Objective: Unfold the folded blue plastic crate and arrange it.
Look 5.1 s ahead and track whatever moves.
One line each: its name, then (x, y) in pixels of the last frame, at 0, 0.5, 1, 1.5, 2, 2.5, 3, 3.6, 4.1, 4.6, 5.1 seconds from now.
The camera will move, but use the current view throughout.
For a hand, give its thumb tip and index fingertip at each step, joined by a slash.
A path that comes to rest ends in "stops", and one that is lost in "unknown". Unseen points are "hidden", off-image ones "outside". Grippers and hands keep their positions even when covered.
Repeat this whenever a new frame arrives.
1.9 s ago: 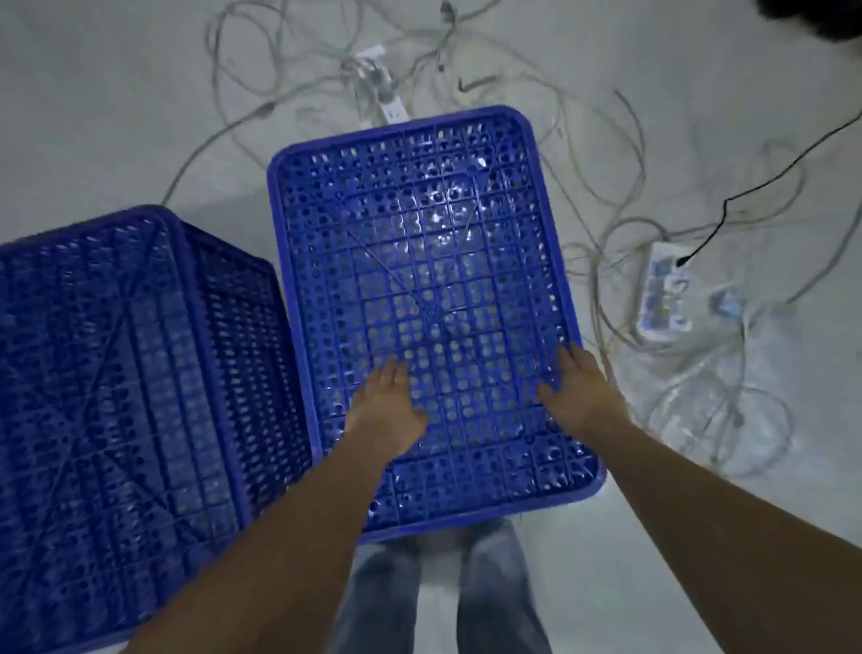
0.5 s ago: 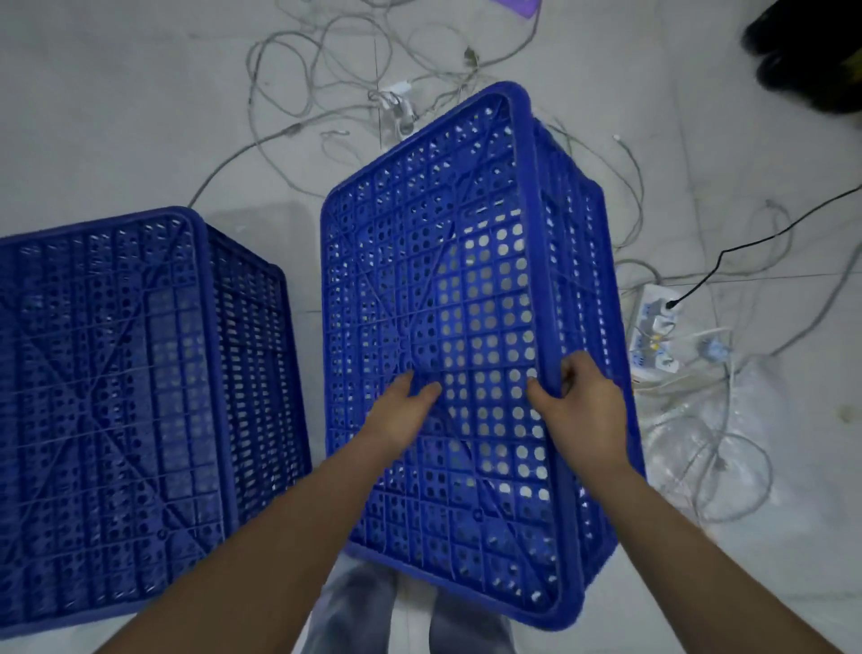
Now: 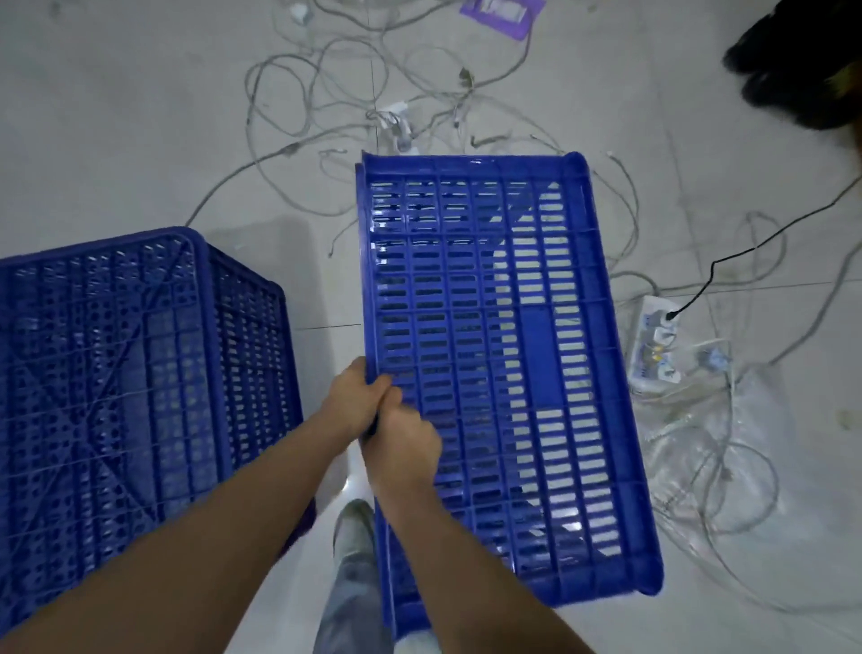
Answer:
blue perforated plastic crate: (501, 384) (478, 375) (481, 379) (463, 377) (475, 366) (473, 367) (454, 374) (446, 372) (449, 382) (437, 390) (440, 395)
left hand: (391, 373)/(387, 370) (367, 380)/(356, 365) (441, 444)/(408, 391) (415, 454)/(388, 395) (400, 433)/(379, 400) (401, 378)/(394, 370) (351, 401)/(343, 391) (333, 379)/(311, 374) (324, 374)/(298, 369) (338, 463)/(318, 466) (352, 485)/(337, 486)
right hand: (351, 468)/(375, 437) (387, 399)/(394, 408) (560, 384)/(568, 399) (551, 385)/(565, 409) (500, 385)/(516, 404) (391, 415)/(395, 403) (544, 386)/(562, 364) (603, 404)/(602, 394) (605, 393)/(603, 383) (566, 333)/(567, 308) (541, 315)/(538, 287)

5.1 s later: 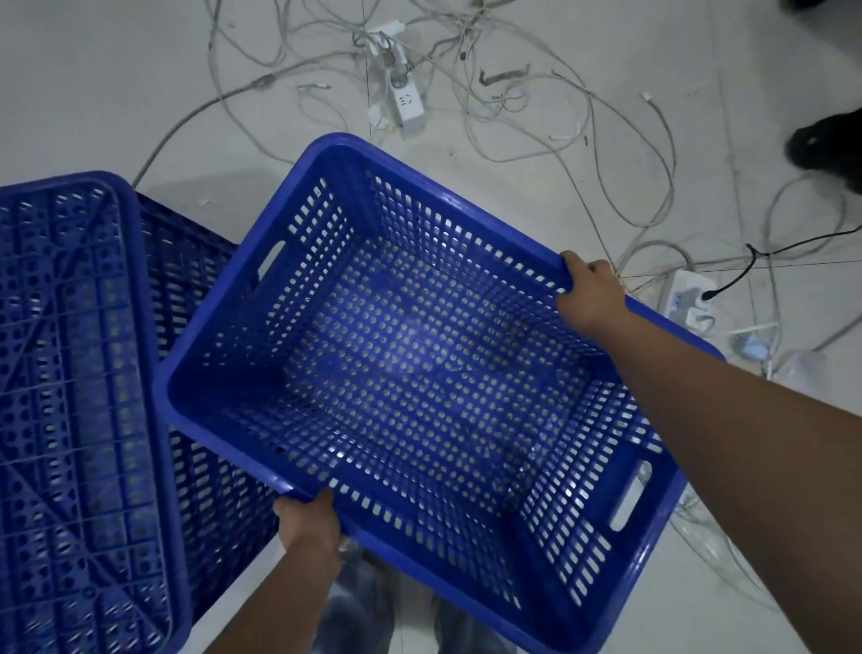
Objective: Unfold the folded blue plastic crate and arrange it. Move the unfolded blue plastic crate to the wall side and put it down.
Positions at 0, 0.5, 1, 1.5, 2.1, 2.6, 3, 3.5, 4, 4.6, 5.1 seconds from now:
blue perforated plastic crate: (434, 391) (440, 406) (445, 426) (444, 421) (446, 420) (440, 419) (450, 454) hidden hidden hidden hidden
left hand: (326, 496)/(309, 495) (380, 549)/(368, 545) (387, 586)/(398, 598) (404, 582)/(410, 583) (281, 441)/(269, 450) (243, 399)/(192, 379) (210, 389)/(199, 407) unknown
right hand: (563, 295)/(561, 259) (522, 283)/(518, 240) (505, 296)/(501, 252) (493, 291)/(499, 250) (564, 382)/(579, 343) (652, 433)/(687, 430) (726, 451)/(746, 454) unknown

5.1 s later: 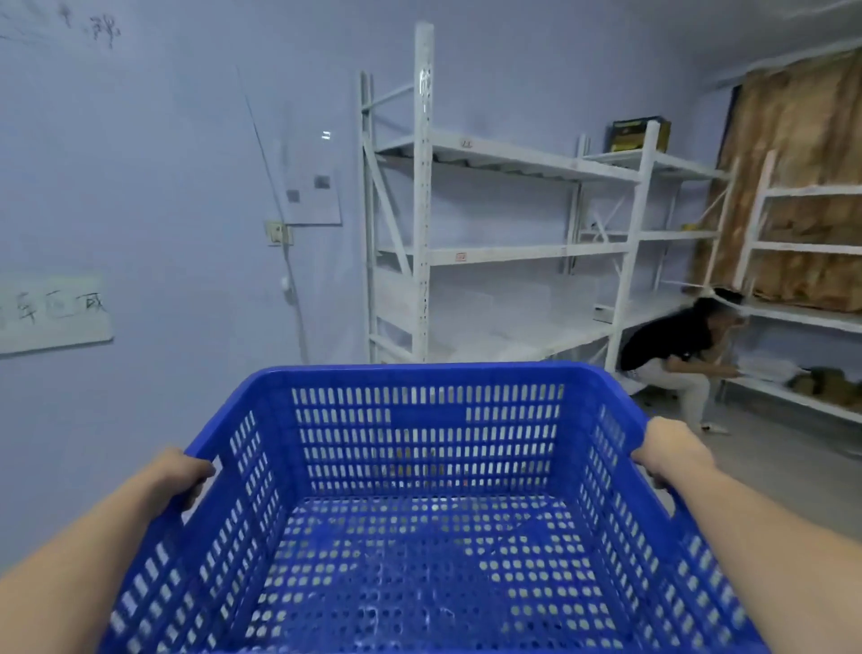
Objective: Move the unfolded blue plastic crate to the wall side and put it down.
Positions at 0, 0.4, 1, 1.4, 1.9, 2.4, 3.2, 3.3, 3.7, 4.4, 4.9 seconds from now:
blue perforated plastic crate: (428, 512) (318, 459) (101, 447) (76, 461) (95, 505) (99, 602) (121, 634) (125, 630) (123, 620) (94, 480) hidden
left hand: (200, 484)/(196, 487) (102, 494)/(96, 504) outside outside outside outside outside outside outside (100, 417)/(98, 412) (99, 322)/(100, 314)
right hand: (647, 454)/(648, 463) (476, 410)/(476, 416) (304, 397)/(305, 399) (265, 416)/(268, 417) (236, 466)/(245, 467) (221, 539)/(233, 543) (230, 571)/(233, 572) (229, 566)/(233, 569) (227, 571)/(238, 567) (147, 414)/(158, 405) (168, 331)/(184, 324)

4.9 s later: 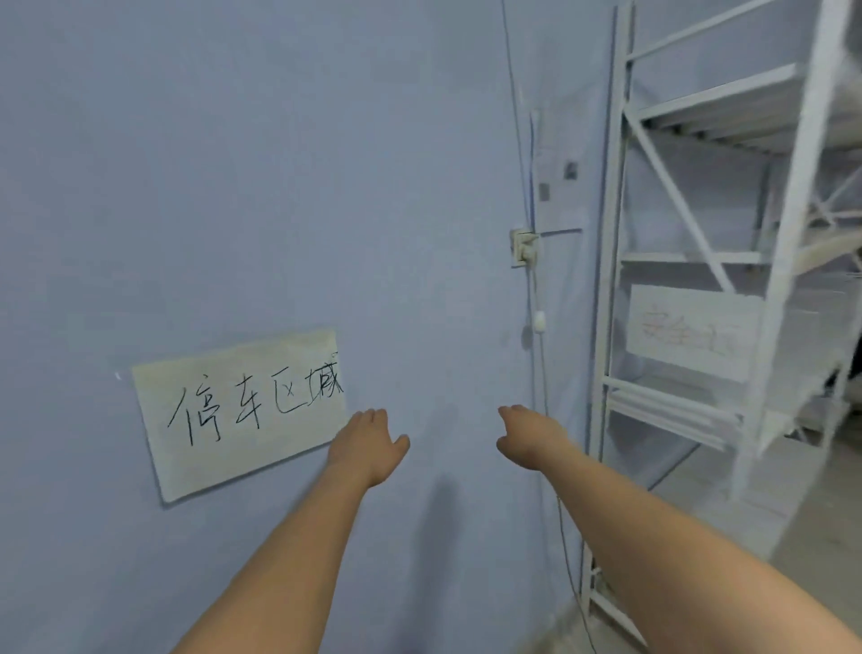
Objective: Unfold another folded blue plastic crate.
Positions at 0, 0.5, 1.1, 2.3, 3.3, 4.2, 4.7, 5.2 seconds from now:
left hand: (405, 431)/(382, 409) (614, 450)/(581, 416) outside outside outside outside outside outside
right hand: (505, 433)/(505, 412) (776, 499)/(775, 477) outside unknown

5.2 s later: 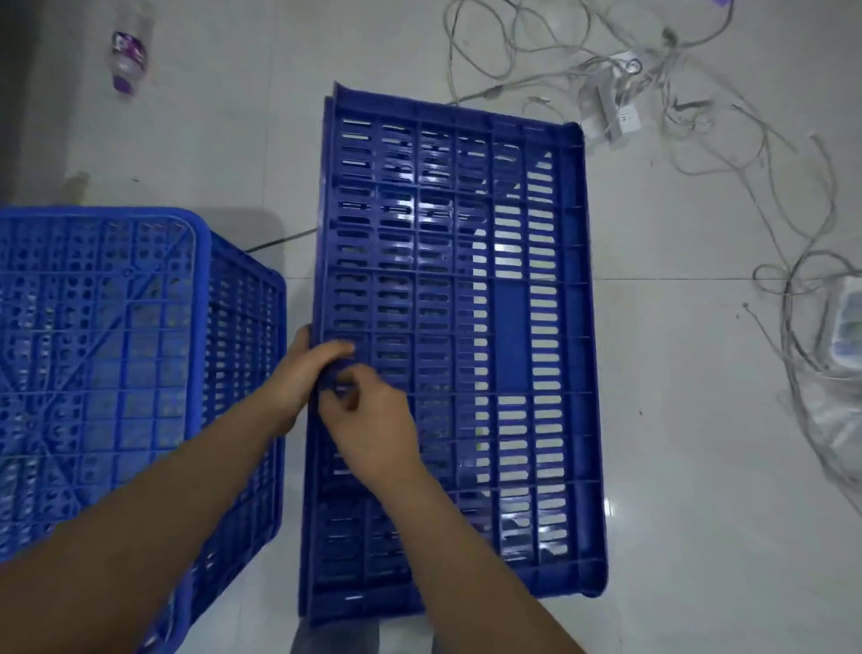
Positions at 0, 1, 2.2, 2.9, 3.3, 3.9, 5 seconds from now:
blue perforated plastic crate: (455, 353) (422, 363) (481, 356) (494, 363) (490, 346) (463, 404) (462, 424)
left hand: (353, 343)/(344, 328) (408, 407)/(336, 367) (366, 319)/(356, 332) (338, 387)/(349, 366) (363, 428)/(364, 422) (395, 556)/(380, 553) (296, 421)/(244, 410)
right hand: (324, 387)/(336, 369) (512, 371)/(512, 380) (345, 479)/(378, 462) (424, 486)/(421, 455) (485, 497)/(469, 464) (535, 555)/(517, 531) (648, 423)/(667, 407)

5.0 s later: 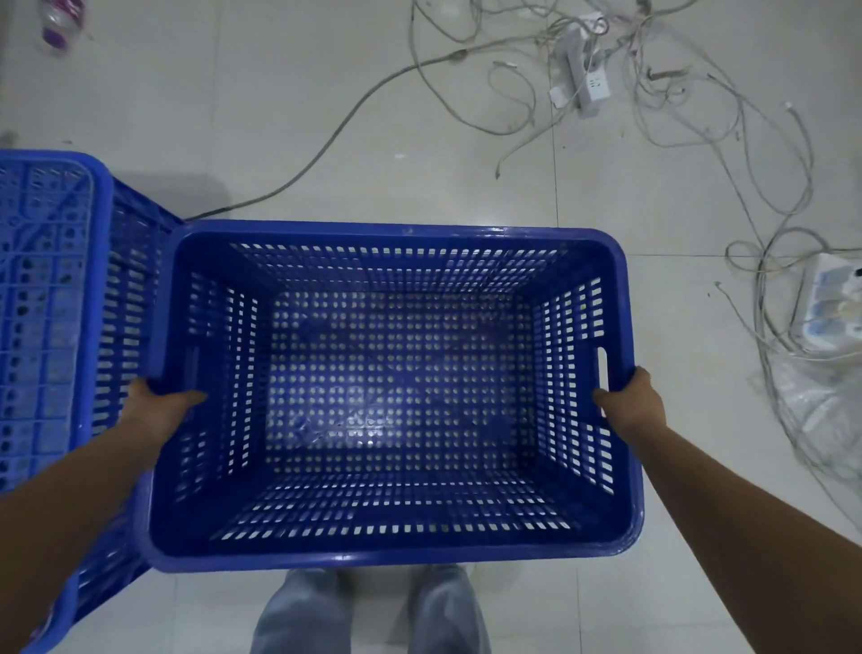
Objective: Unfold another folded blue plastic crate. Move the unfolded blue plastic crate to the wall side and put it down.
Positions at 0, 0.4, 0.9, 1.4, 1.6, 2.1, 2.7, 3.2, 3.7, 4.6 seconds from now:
blue perforated plastic crate: (393, 394) (398, 407) (433, 469) hidden hidden hidden hidden hidden hidden hidden
left hand: (205, 389)/(150, 378) (198, 379)/(169, 387) outside unknown
right hand: (596, 393)/(619, 377) (613, 396)/(624, 397) outside unknown

